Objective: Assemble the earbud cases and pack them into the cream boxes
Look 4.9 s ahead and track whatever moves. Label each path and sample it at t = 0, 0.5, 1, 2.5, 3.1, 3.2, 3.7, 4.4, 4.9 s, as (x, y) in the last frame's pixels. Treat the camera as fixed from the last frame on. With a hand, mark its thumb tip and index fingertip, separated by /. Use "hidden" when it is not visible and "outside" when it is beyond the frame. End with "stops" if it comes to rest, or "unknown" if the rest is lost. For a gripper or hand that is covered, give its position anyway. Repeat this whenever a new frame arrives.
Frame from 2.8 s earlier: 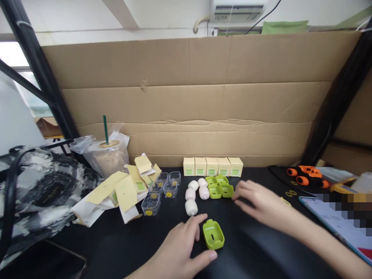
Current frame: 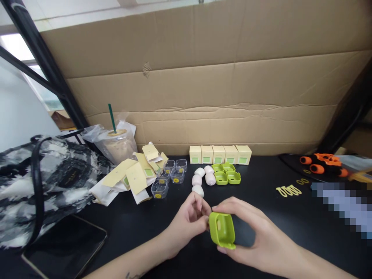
green plastic lid: (223, 230) (224, 227) (226, 242) (217, 226) (214, 229) (212, 229) (212, 232) (216, 226) (227, 208)
pale yellow loop: (219, 225) (223, 224) (223, 239) hidden hidden hidden hidden hidden hidden
white earbud case: (198, 191) (198, 191) (198, 191) (218, 220) (223, 226) (222, 228) (220, 229) (215, 222) (222, 202)
left hand: (216, 218)/(199, 213) (213, 212)/(209, 211) (224, 234)/(235, 230) (211, 211)/(228, 223) (215, 228)/(222, 222) (215, 229)/(223, 224) (216, 226)/(222, 228) (217, 220)/(220, 216) (166, 186)/(167, 184)
right hand: (223, 243)/(214, 216) (228, 238)/(216, 210) (224, 194)/(211, 186) (222, 230)/(206, 210) (224, 231)/(214, 225) (222, 232)/(213, 227) (221, 236)/(212, 231) (222, 239)/(214, 213) (224, 213)/(226, 197)

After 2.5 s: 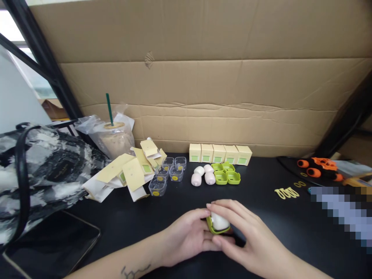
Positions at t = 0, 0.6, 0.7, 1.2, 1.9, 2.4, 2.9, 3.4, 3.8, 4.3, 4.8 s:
green plastic lid: (218, 227) (214, 230) (213, 231) (212, 233) (217, 228) (229, 209) (233, 203) (223, 208) (218, 220) (219, 213) (217, 222)
pale yellow loop: hidden hidden hidden hidden hidden hidden (243, 208) (229, 202) (216, 212) (220, 206) (217, 216)
white earbud case: (220, 222) (224, 227) (223, 229) (221, 231) (216, 223) (224, 203) (224, 200) hidden hidden hidden hidden
clear plastic case shell: (158, 186) (158, 186) (158, 186) (158, 186) (158, 186) (160, 182) (198, 210) (216, 223) (216, 231) (216, 230) (215, 234)
left hand: (212, 212)/(229, 224) (216, 229)/(223, 223) (216, 230)/(224, 225) (217, 228)/(223, 230) (219, 221)/(221, 217) (165, 184)/(166, 182) (203, 224)/(205, 225) (224, 243)/(209, 209) (223, 244)/(210, 205) stops
right hand: (222, 232)/(207, 211) (224, 233)/(215, 227) (222, 233)/(214, 228) (221, 237)/(212, 233) (223, 241)/(215, 213) (226, 214)/(228, 198) (228, 210)/(230, 193) (226, 220)/(222, 199) (224, 231)/(212, 213) (223, 225)/(216, 205) (220, 236)/(212, 220)

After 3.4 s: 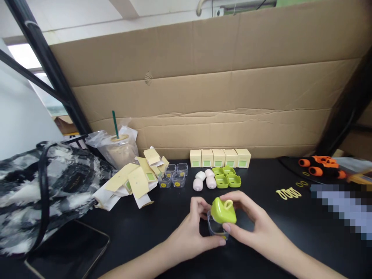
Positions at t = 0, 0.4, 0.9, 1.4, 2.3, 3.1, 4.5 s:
green plastic lid: (223, 211) (219, 222) (220, 216) (219, 225) (234, 201) hidden (233, 201)
pale yellow loop: (228, 205) (216, 215) (220, 209) (218, 219) (234, 197) hidden (235, 198)
clear plastic case shell: (217, 226) (217, 234) (216, 232) (216, 236) (232, 212) hidden (224, 206)
cream box with green label: (152, 157) (152, 157) (152, 157) (152, 157) hidden (204, 193) (205, 203)
left hand: (226, 245)/(210, 212) (225, 246)/(211, 208) (223, 246)/(212, 211) (223, 246)/(213, 209) (161, 146)/(155, 142) (199, 185)/(190, 168) (205, 206)/(205, 193)
right hand: (226, 222)/(221, 202) (225, 234)/(213, 216) (224, 227)/(216, 208) (222, 238)/(214, 223) (236, 210)/(230, 200) (225, 231)/(217, 202) (222, 238)/(213, 227)

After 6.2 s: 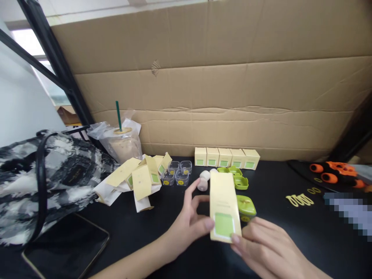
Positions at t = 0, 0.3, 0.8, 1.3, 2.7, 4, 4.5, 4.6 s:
green plastic lid: (246, 206) (246, 206) (247, 204) (235, 219) hidden hidden hidden hidden
pale yellow loop: (248, 203) (248, 203) (249, 197) (244, 218) hidden hidden hidden hidden
clear plastic case shell: (245, 217) (245, 217) (235, 224) (225, 231) hidden hidden hidden hidden
cream box with green label: (225, 213) (219, 222) (237, 235) (240, 243) (237, 235) (236, 235) (279, 156) (275, 159)
left hand: (218, 227)/(208, 188) (214, 226)/(207, 189) (226, 253)/(214, 213) (231, 255)/(216, 216) (231, 259)/(229, 227) (227, 254)/(226, 219) (219, 233)/(211, 210) (219, 233)/(211, 212)
right hand: (242, 244)/(231, 247) (255, 199)/(250, 198) (245, 196)/(248, 201) (247, 217)/(244, 221) (242, 216)/(231, 211) (233, 246)/(224, 213) (274, 153)/(272, 146) (269, 154)/(267, 149)

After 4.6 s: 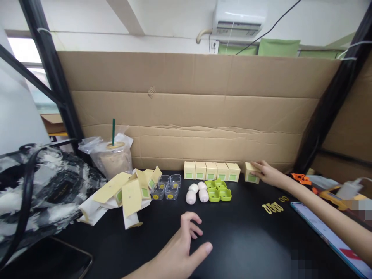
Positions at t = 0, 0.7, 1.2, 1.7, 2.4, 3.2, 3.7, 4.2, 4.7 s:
green plastic lid: (214, 195) (214, 195) (217, 201) (221, 207) (208, 220) (215, 232) (214, 234) (215, 234) (217, 229)
left hand: (206, 245)/(199, 225) (207, 256)/(210, 240) (185, 209)/(189, 204) (204, 208)/(210, 214) (198, 208)/(211, 217) (210, 219)/(218, 234) (208, 217)/(218, 236) (217, 239)/(222, 242) (218, 238)/(211, 243)
right hand: (248, 168)/(247, 164) (216, 193)/(212, 189) (207, 202)/(202, 191) (225, 213)/(227, 217) (260, 203)/(260, 201) (218, 231)/(216, 237) (217, 234)/(218, 243) (219, 233)/(216, 243) (216, 227)/(219, 233)

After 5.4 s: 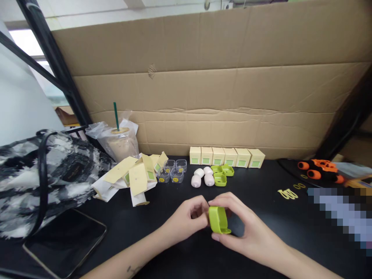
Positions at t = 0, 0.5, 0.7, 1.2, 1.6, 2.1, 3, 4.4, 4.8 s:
green plastic lid: (219, 220) (221, 224) (222, 210) (215, 217) (218, 223) (218, 223) (213, 225) (223, 240) (222, 241)
pale yellow loop: (208, 215) (218, 221) (219, 206) (213, 217) (216, 223) (216, 223) hidden hidden hidden
pale pink earbud case: (209, 180) (209, 180) (209, 180) (209, 180) (208, 180) (223, 189) (217, 217) (219, 231) (219, 231)
left hand: (215, 220)/(206, 219) (214, 219)/(208, 220) (210, 200)/(211, 200) (210, 211)/(218, 215) (215, 217)/(219, 220) (215, 219)/(221, 218) (210, 211)/(224, 226) (209, 231)/(217, 231) (210, 231)/(213, 233)
right hand: (218, 233)/(210, 209) (223, 235)/(216, 212) (227, 223)/(214, 202) (222, 181)/(218, 184) (207, 184)/(209, 176) (226, 193)/(221, 185) (224, 228)/(210, 209) (217, 238)/(211, 232) (218, 241)/(214, 237)

